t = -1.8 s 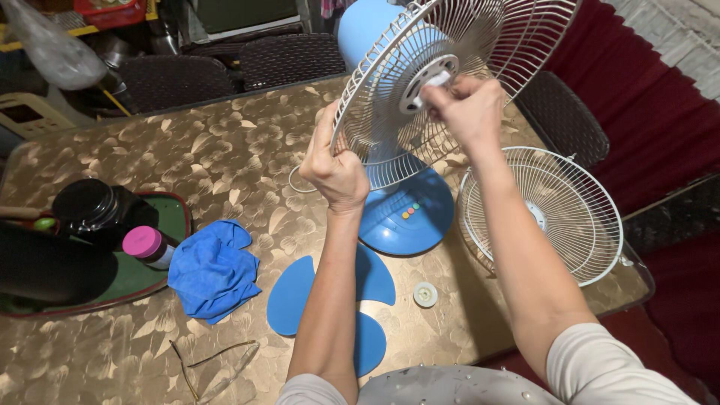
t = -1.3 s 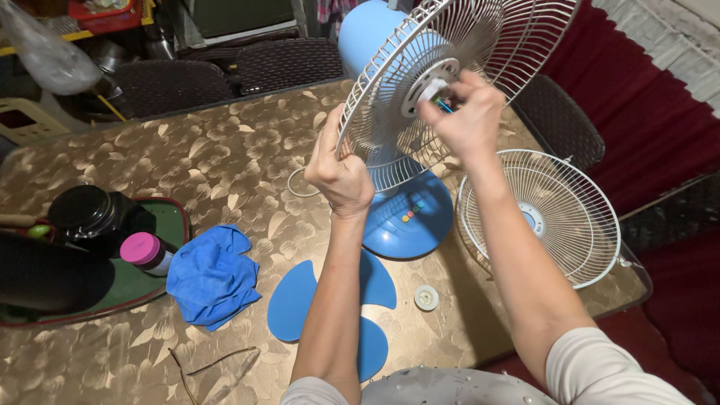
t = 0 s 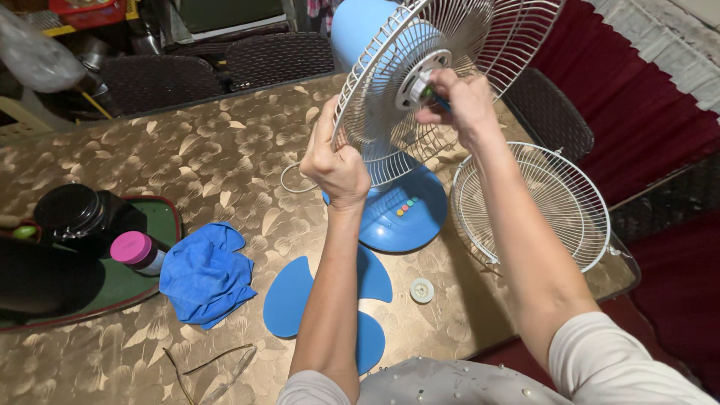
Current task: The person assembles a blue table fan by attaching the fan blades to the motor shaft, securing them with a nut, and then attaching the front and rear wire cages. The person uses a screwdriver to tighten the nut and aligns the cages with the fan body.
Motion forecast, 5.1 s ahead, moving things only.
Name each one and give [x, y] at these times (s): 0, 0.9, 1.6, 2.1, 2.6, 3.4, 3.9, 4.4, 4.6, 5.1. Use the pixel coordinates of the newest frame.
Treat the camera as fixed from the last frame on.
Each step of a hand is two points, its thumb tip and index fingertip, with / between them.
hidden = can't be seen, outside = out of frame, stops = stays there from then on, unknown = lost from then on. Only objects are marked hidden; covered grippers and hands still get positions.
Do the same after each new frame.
right hand: [436, 74]/[430, 93] [424, 116]/[444, 75] [418, 111]/[436, 66] [443, 71]/[436, 79] [425, 81]/[435, 80] [432, 73]/[435, 104] [409, 108]/[446, 74] [418, 79]/[430, 93] [417, 111]/[450, 71] [423, 85]/[436, 99]

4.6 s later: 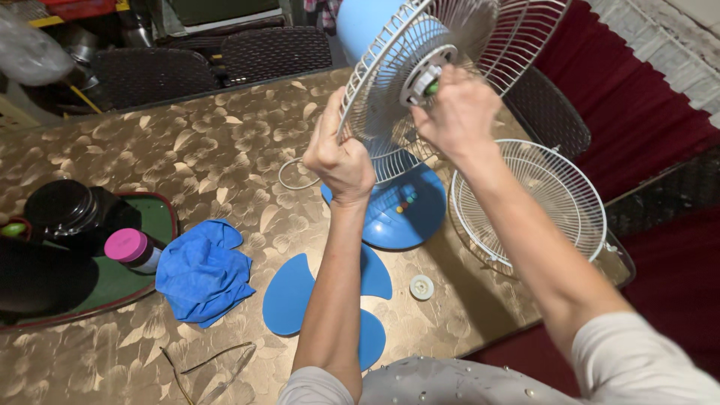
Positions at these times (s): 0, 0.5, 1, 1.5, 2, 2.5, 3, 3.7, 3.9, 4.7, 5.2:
left hand: [337, 128]/[337, 88] [336, 131]/[337, 88] [334, 133]/[334, 89] [334, 131]/[335, 91] [336, 129]/[337, 89] [336, 130]/[336, 91] [336, 131]/[335, 91] [339, 131]/[341, 91] [340, 128]/[339, 91] [355, 133]/[348, 105] [369, 216]/[342, 195]
right hand: [419, 107]/[453, 66] [426, 81]/[438, 95] [423, 91]/[445, 81] [446, 70]/[421, 92] [421, 83]/[450, 88] [439, 68]/[424, 91] [441, 66]/[425, 97] [409, 91]/[447, 92] [410, 94]/[448, 90] [460, 140]/[479, 132] [482, 199]/[477, 197]

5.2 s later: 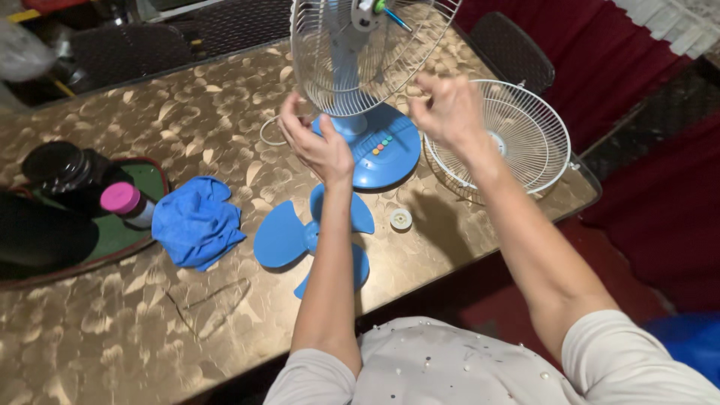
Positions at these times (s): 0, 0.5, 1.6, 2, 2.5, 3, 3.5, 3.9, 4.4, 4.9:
blue three-blade fan propeller: [316, 236] [316, 236] [386, 196] [465, 149] [511, 89] [486, 53] [445, 40] [444, 36] [440, 37] [432, 31]
left hand: [323, 120]/[295, 97] [331, 195]/[323, 181] [327, 198]/[315, 191] [403, 156]/[397, 141] [520, 148]/[517, 101] [398, 30]/[404, 3] outside [312, 2]/outside [307, 9]/outside [319, 6]/outside
right hand: [426, 97]/[423, 98] [362, 207]/[366, 200] [443, 189]/[438, 181] [490, 153]/[503, 136] [509, 105]/[493, 91] [497, 85]/[507, 45] [444, 75]/[466, 33] [442, 68]/[466, 25] [444, 62]/[460, 30] [432, 57]/[450, 27]

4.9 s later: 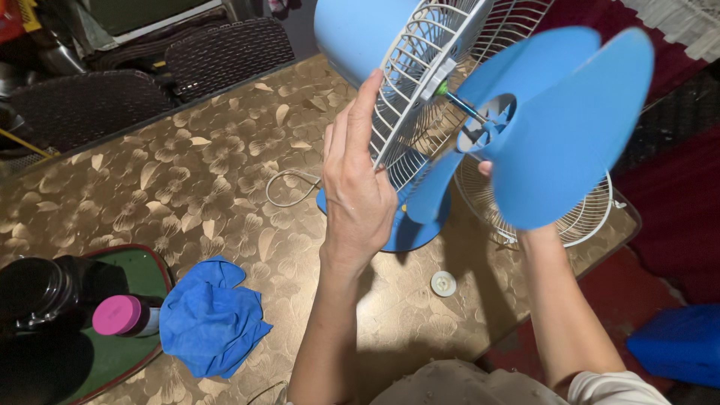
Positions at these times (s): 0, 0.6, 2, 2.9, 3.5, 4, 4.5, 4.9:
blue three-blade fan propeller: [497, 128] [497, 128] [500, 122] [500, 121] [497, 120] [508, 127] [515, 112] [528, 117]
left hand: [388, 145]/[369, 79] [365, 156]/[369, 78] [387, 167]/[372, 83] [386, 167]/[370, 84] [401, 163]/[366, 93] [381, 186]/[373, 90] [401, 195]/[373, 85] [415, 197]/[388, 76]
right hand: [499, 158]/[516, 120] [536, 140]/[515, 138] [537, 115]/[518, 116] [552, 113]/[514, 110] [525, 109]/[500, 113] [527, 107]/[527, 140] [504, 125]/[509, 125] [532, 127]/[531, 114]

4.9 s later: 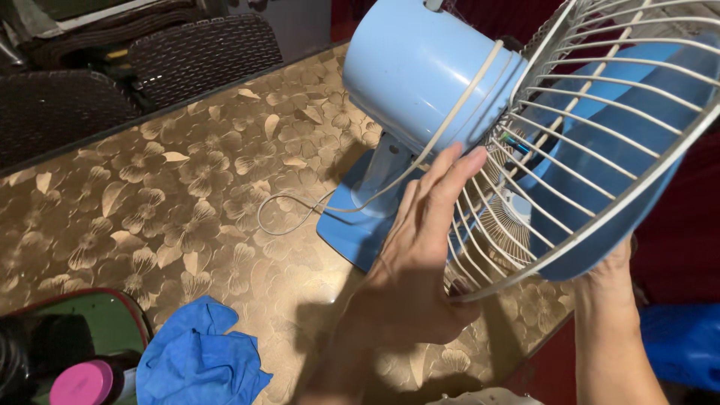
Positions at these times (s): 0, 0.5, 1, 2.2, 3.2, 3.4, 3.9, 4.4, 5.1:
blue three-blade fan propeller: [585, 169] [585, 166] [592, 162] [579, 150] [579, 150] [581, 154] [578, 150] [616, 179] [595, 224]
left hand: [488, 291]/[471, 147] [469, 289]/[468, 153] [461, 290]/[468, 149] [477, 284]/[463, 168] [501, 315]/[481, 146] [528, 329]/[488, 149] [500, 323]/[482, 141] [517, 315]/[511, 167] [486, 354]/[469, 331]
right hand: [592, 182]/[587, 164] [572, 188]/[572, 174] [590, 161]/[580, 159] [557, 171]/[550, 156] [560, 166]/[560, 155] [573, 164]/[565, 145] [583, 168]/[571, 140] [572, 193]/[577, 160] [570, 222]/[599, 174]

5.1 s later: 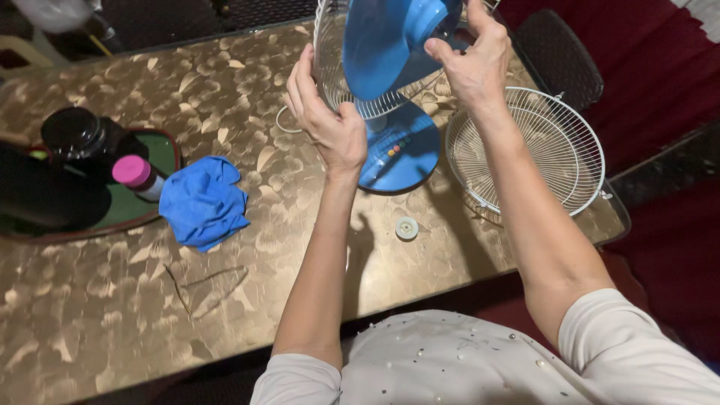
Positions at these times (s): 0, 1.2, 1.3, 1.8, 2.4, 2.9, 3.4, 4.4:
blue three-blade fan propeller: [422, 23] [423, 3] [423, 3] [423, 3] [423, 3] [412, 9] [409, 13] [411, 6]
round white blade cap: [406, 228] [407, 204] [413, 183] [448, 119] [454, 51] [434, 42] [426, 36] [429, 32]
left hand: [338, 107]/[305, 47] [383, 189]/[383, 180] [392, 182]/[390, 174] [434, 113]/[438, 117] [387, 14]/outside [338, 11]/outside [341, 15]/[323, 3] [339, 15]/[326, 11]
right hand: [428, 43]/[452, 5] [407, 211]/[397, 201] [411, 191]/[403, 177] [442, 128]/[443, 101] [448, 61]/[455, 48] [426, 50]/[442, 39] [417, 44]/[437, 28] [422, 29]/[436, 28]

